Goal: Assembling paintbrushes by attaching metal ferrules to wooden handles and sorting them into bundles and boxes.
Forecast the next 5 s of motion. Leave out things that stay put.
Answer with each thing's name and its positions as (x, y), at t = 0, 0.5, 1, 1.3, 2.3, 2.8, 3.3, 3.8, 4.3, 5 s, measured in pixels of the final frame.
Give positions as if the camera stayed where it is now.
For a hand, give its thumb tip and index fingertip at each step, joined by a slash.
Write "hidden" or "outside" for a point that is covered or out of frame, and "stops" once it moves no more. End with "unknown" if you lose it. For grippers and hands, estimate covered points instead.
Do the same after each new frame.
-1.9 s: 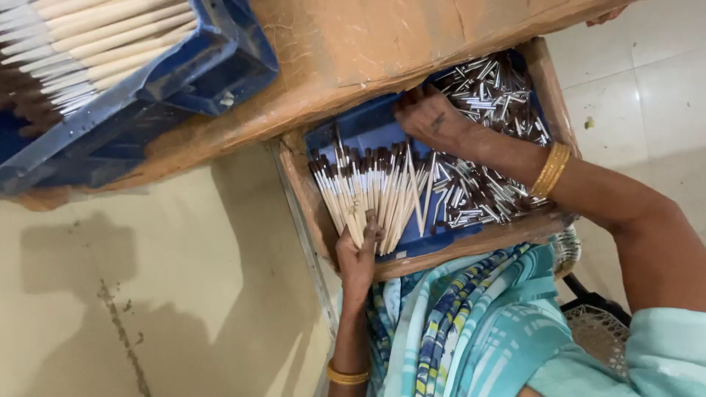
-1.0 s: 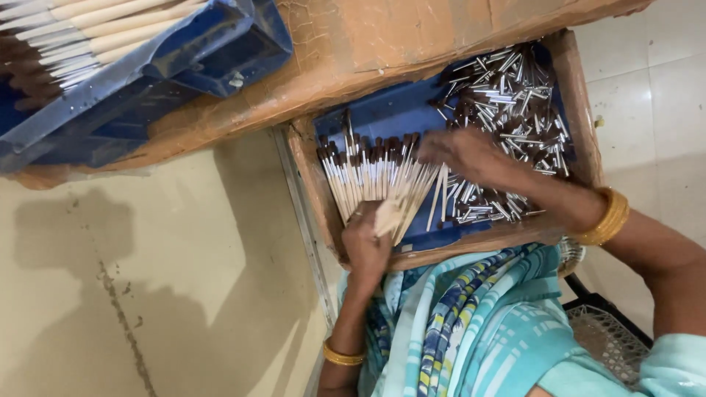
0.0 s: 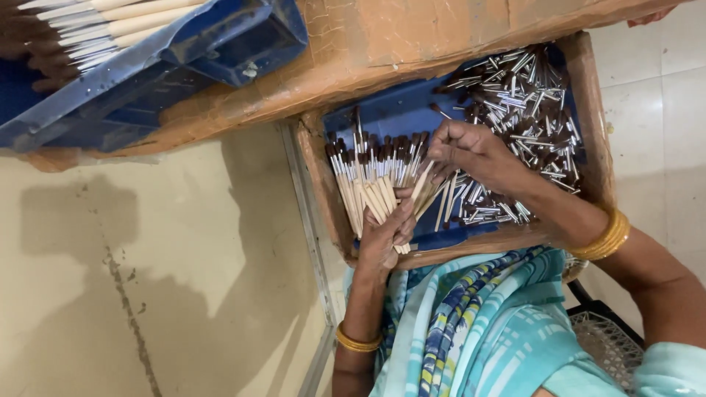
bundle of wooden handles: (382, 204) (371, 212) (375, 203) (380, 202) (385, 197) (401, 208) (365, 207) (364, 205) (386, 203) (372, 218)
brush head with metal ferrule: (440, 111) (438, 111) (418, 159) (426, 168) hidden hidden hidden hidden hidden hidden
brush head with metal ferrule: hidden hidden hidden hidden hidden hidden hidden (438, 89) (432, 164) hidden
left hand: (407, 204)/(408, 191) (386, 209)/(387, 200) (395, 203)/(400, 188) (407, 202)/(412, 193) (404, 201)/(411, 191) (404, 213)/(395, 199) (377, 215)/(383, 203) (384, 211)/(383, 194) (404, 206)/(413, 191) (383, 217)/(386, 207)
right hand: (437, 149)/(435, 156) (441, 137)/(442, 134) (426, 150)/(422, 149) (428, 163)/(429, 164) (433, 151)/(431, 154) (431, 151)/(432, 150) (466, 90)/(477, 99) (436, 96)/(440, 79) (441, 152)/(435, 155) (459, 125)/(454, 106)

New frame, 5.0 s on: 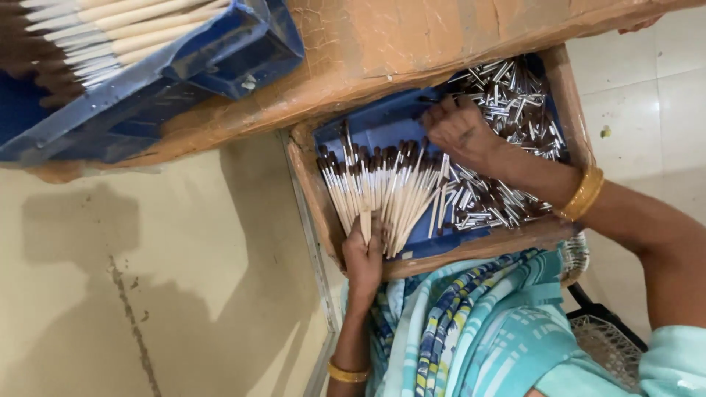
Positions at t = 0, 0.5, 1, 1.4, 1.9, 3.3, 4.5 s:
bundle of wooden handles: (366, 224) (372, 212) (385, 219) (371, 212) (373, 216) (400, 211) (383, 213)
brush head with metal ferrule: (428, 115) (414, 170) (411, 159) hidden hidden hidden hidden
brush head with metal ferrule: hidden (422, 111) (422, 111) (411, 142) (416, 178) hidden hidden
left hand: (377, 223)/(380, 213) (389, 213)/(398, 200) (381, 217)/(380, 205) (384, 218)/(385, 213) (403, 212)/(403, 205) (401, 215)/(400, 193) (392, 217)/(396, 200)
right hand: (448, 132)/(443, 115) (416, 162)/(416, 161) (411, 167)/(414, 158) (411, 144)/(407, 143) (414, 177)/(419, 177) (413, 170)/(417, 173) (415, 177)/(415, 182)

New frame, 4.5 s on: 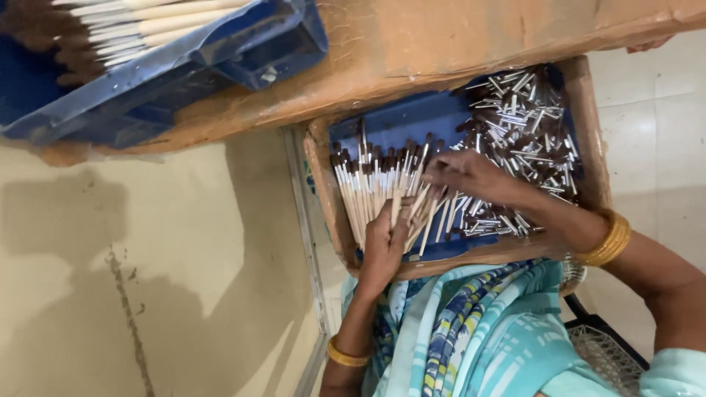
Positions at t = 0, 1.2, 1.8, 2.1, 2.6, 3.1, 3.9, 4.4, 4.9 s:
bundle of wooden handles: (396, 210) (398, 211) (386, 205) (393, 204) (411, 204) (398, 209) hidden hidden hidden
brush head with metal ferrule: hidden hidden (427, 121) (427, 177) (425, 164) hidden hidden hidden hidden
left hand: (406, 215)/(410, 198) (416, 214)/(420, 200) (389, 219)/(387, 198) (402, 217)/(411, 203) (407, 217)/(406, 199) (391, 217)/(406, 200) (421, 220)/(415, 197) unknown
right hand: (432, 176)/(430, 181) (432, 175)/(431, 177) (439, 134)/(433, 122) (431, 168)/(428, 170) (420, 168)/(424, 170) (428, 143)/(428, 137) (452, 191)/(453, 168) (478, 284)/(482, 277) (489, 283)/(474, 272)

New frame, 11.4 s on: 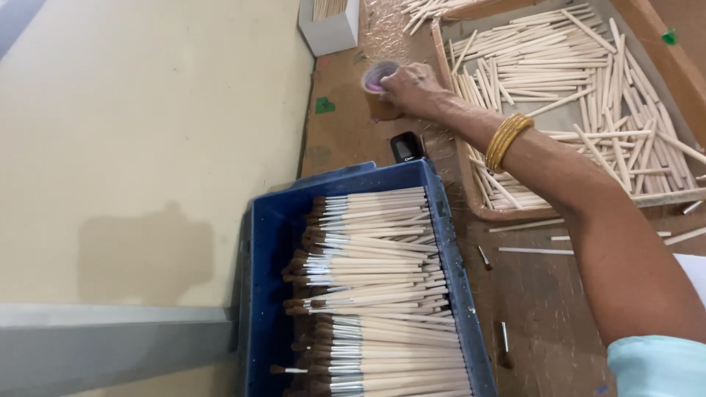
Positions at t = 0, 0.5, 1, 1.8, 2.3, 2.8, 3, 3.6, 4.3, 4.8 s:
brown tape roll: (382, 88) (319, 153) stops
right hand: (390, 99)/(391, 95) (376, 134)/(363, 122) (537, 376)/(508, 371) outside outside outside outside outside outside outside

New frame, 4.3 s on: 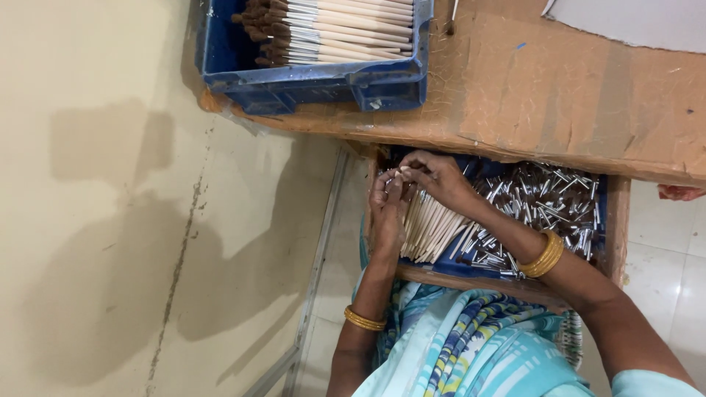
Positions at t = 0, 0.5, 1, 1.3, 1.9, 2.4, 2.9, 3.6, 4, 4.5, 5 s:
small white piece: (400, 171) (402, 175) (406, 177) (421, 185) hidden hidden hidden (446, 81) hidden hidden hidden
left hand: (396, 181)/(398, 172) (397, 180)/(399, 173) (402, 183)/(407, 174) (406, 186)/(414, 177) (422, 184)/(425, 172) (452, 225)/(458, 192) (486, 258)/(500, 218) (426, 58)/(444, 42) outside outside outside
right hand: (408, 172)/(403, 165) (409, 178)/(405, 175) (411, 183)/(407, 179) (419, 186)/(416, 180) (455, 179)/(452, 171) (454, 195)/(447, 184) (461, 193)/(444, 177) (480, 59)/(449, 32) outside outside outside

